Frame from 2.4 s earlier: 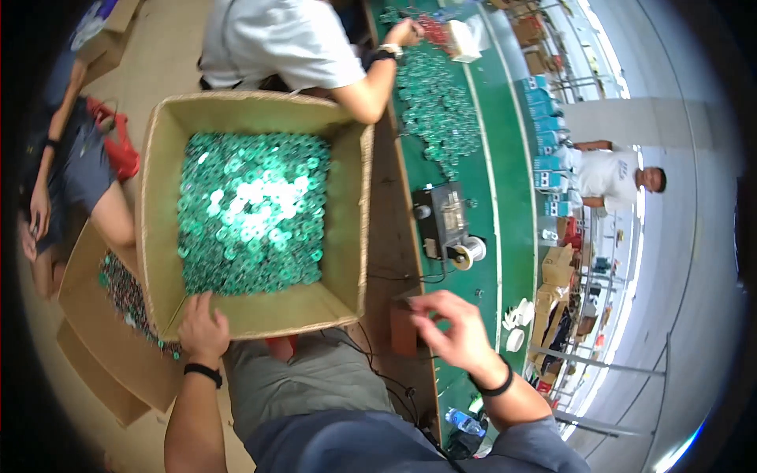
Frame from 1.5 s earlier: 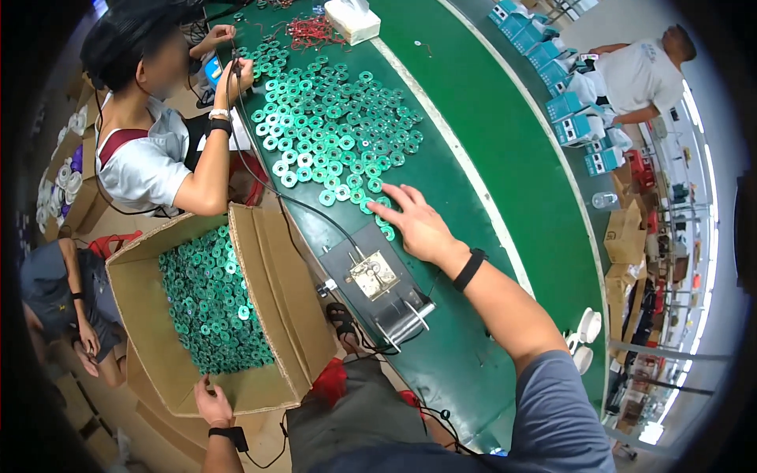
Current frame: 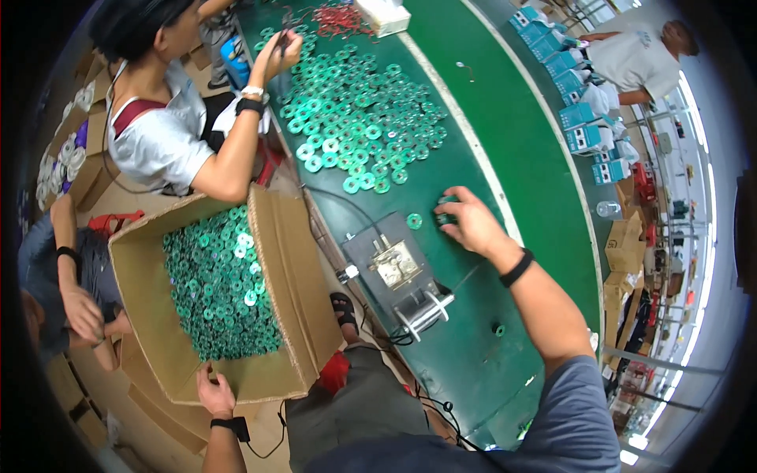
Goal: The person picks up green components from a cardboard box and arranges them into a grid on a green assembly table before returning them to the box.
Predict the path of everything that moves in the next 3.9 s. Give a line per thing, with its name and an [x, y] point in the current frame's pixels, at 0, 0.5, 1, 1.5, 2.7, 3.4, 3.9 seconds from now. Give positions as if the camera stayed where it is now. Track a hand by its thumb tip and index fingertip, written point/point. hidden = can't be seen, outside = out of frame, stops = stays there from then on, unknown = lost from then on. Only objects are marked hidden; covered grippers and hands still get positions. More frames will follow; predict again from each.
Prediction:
bunch of green ring circuit boards: [446, 210] [454, 406] [217, 300] [216, 233] hidden hidden hidden
left hand: [216, 376]/[207, 365] [232, 370]/[219, 357] [245, 370]/[234, 356] [253, 377]/[241, 361] [234, 373]/[224, 360] [220, 376]/[212, 367] [231, 358]/[221, 337]
right hand: [448, 229]/[438, 212] [460, 424]/[449, 399] [216, 313]/[211, 291] [216, 243]/[212, 229] [444, 400]/[445, 367] [400, 191]/[396, 154] [418, 210]/[410, 171]

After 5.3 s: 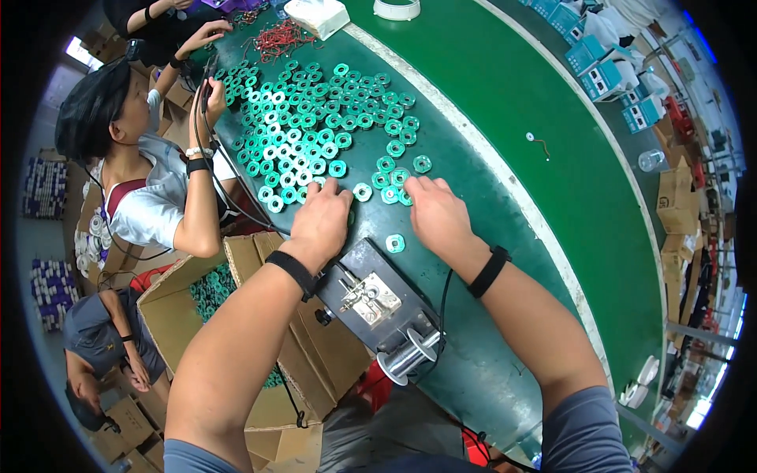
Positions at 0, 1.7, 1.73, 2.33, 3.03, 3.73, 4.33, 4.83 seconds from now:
bunch of green ring circuit boards: [344, 210] [280, 238] [275, 244] [221, 334] [241, 364] [247, 359] hidden hidden
bunch of green ring circuit boards: [394, 183] [388, 173] [386, 173] [429, 154] [268, 463] [271, 370] hidden hidden
left hand: [333, 217]/[342, 205] [275, 255]/[276, 219] [272, 260]/[273, 224] [226, 346]/[217, 319] [245, 377]/[243, 361] [253, 370]/[248, 357] [254, 371]/[240, 364] [261, 360]/[257, 353]
right hand: [415, 208]/[410, 194] [383, 200]/[373, 156] [383, 200]/[371, 159] [433, 172]/[420, 140] outside/[280, 456] [284, 385]/[283, 380] [268, 363]/[262, 358] [284, 361]/[284, 352]

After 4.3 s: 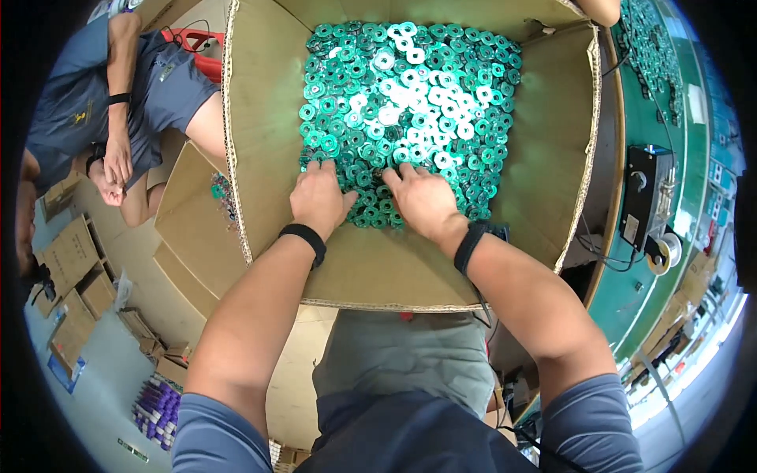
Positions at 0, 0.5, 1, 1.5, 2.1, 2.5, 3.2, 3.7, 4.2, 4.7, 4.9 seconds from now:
left hand: [349, 196]/[330, 177] [375, 182]/[375, 169] [372, 170]/[372, 159] [340, 209]/[319, 198] [333, 210]/[315, 204] [335, 185]/[328, 176] [341, 186]/[334, 179] [259, 244]/[253, 217] [281, 266]/[237, 240] [288, 259]/[247, 235] [288, 258]/[246, 235]
right hand: [399, 189]/[393, 180] [433, 196]/[440, 184] [425, 203]/[431, 193] [427, 193]/[436, 189] [373, 187]/[370, 181] [377, 184]/[376, 179] [377, 172]/[381, 172] [352, 188]/[347, 185] [329, 223]/[323, 221] [343, 226]/[336, 222] [344, 228]/[337, 223]

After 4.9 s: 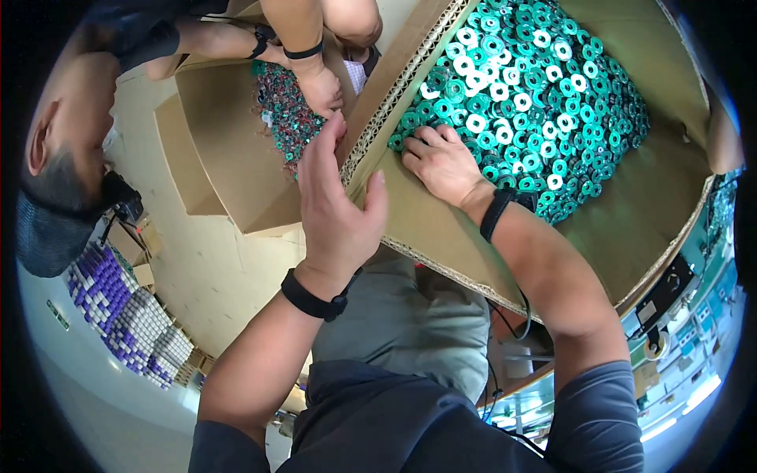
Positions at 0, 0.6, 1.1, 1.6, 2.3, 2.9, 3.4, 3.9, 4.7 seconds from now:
left hand: [373, 175]/[338, 119] [371, 174]/[338, 119] [373, 174]/[338, 120] [390, 146]/[362, 95] [382, 149]/[361, 100] [379, 150]/[362, 103] [369, 151]/[350, 106] [332, 152]/[314, 110] [282, 195]/[243, 163]
right hand: [419, 170]/[411, 161] [426, 175]/[407, 152] [430, 180]/[412, 157] [434, 177]/[409, 154] [443, 177]/[418, 157] [444, 158]/[433, 145] [400, 149]/[405, 149] [444, 182]/[455, 191] [643, 354]/[651, 350]

